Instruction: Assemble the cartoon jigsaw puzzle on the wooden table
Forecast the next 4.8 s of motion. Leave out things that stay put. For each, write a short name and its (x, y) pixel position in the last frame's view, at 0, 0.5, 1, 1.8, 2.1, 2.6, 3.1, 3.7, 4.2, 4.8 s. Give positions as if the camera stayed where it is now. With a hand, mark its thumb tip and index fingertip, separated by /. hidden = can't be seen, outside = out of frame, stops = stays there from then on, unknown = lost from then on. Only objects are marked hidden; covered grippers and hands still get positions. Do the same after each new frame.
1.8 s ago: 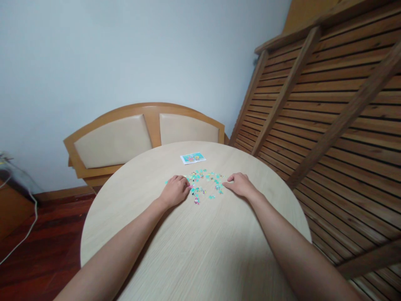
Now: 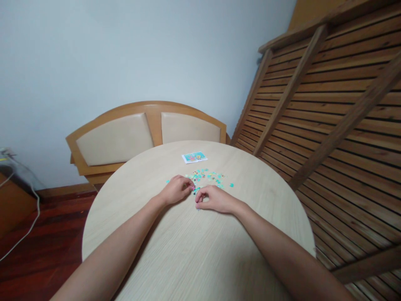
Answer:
pink puzzle piece: (191, 188) (190, 188) (190, 188) (197, 201) (198, 204) stops
left hand: (192, 188)/(195, 189) (191, 188)/(194, 189) (191, 188)/(194, 189) (197, 199)/(199, 202) (198, 201)/(199, 204) (199, 204)/(201, 207) (198, 202)/(200, 207) (187, 187)/(186, 178) (175, 180)/(176, 179) (173, 181)/(174, 182)
right hand: (197, 207)/(196, 204) (197, 208)/(198, 205) (197, 208)/(197, 207) (204, 207)/(203, 205) (205, 207)/(202, 204) (205, 206)/(203, 206) (204, 207)/(203, 207) (202, 197)/(198, 187) (206, 190)/(202, 184) (205, 188)/(202, 177)

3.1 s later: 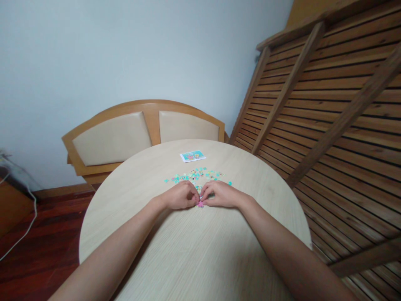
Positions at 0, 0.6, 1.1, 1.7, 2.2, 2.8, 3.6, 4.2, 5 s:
turquoise and pink puzzle piece: hidden hidden hidden hidden (205, 181) (204, 196) (204, 199) stops
left hand: (195, 201)/(198, 205) (184, 186)/(183, 177) (173, 179)/(173, 178) (171, 180)/(172, 181) (172, 182)/(171, 182) (173, 184)/(174, 182) (197, 203)/(200, 194) (198, 202)/(199, 197) (199, 202)/(198, 198)
right hand: (202, 205)/(201, 205) (200, 196)/(196, 186) (204, 188)/(200, 183) (203, 187)/(200, 176) (206, 190)/(200, 178) (209, 200)/(201, 193) (205, 204)/(205, 199) stops

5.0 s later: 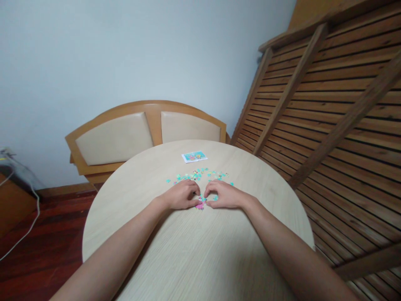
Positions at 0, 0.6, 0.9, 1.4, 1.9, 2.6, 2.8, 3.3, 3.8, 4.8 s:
pink and teal patterned puzzle piece: hidden hidden hidden (174, 177) (174, 178) (182, 180) (192, 185) (199, 184) (199, 187) (198, 202)
left hand: (201, 202)/(200, 198) (201, 203)/(200, 198) (201, 204)/(199, 198) (175, 176)/(175, 177) (175, 178)/(175, 179) (181, 181)/(181, 182) (193, 187)/(193, 188) (201, 188)/(197, 185) (199, 188)/(197, 189) (190, 201)/(188, 203)
right hand: (207, 203)/(205, 199) (205, 201)/(203, 204) (206, 201)/(204, 205) (207, 199)/(205, 201) (207, 200)/(204, 201) (206, 203)/(202, 206) (204, 197)/(201, 196) (197, 192)/(198, 186) (197, 190)/(201, 189) (201, 210)/(200, 203)

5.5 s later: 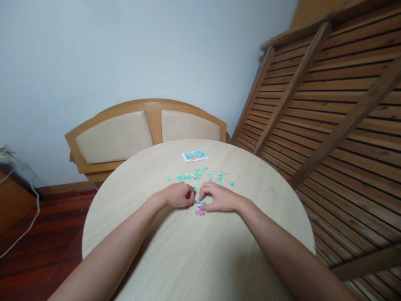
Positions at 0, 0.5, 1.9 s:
left hand: (191, 200)/(190, 203) (195, 203)/(191, 203) (197, 193)/(200, 190)
right hand: (201, 210)/(201, 202) (200, 210)/(201, 202) (207, 190)/(204, 185)

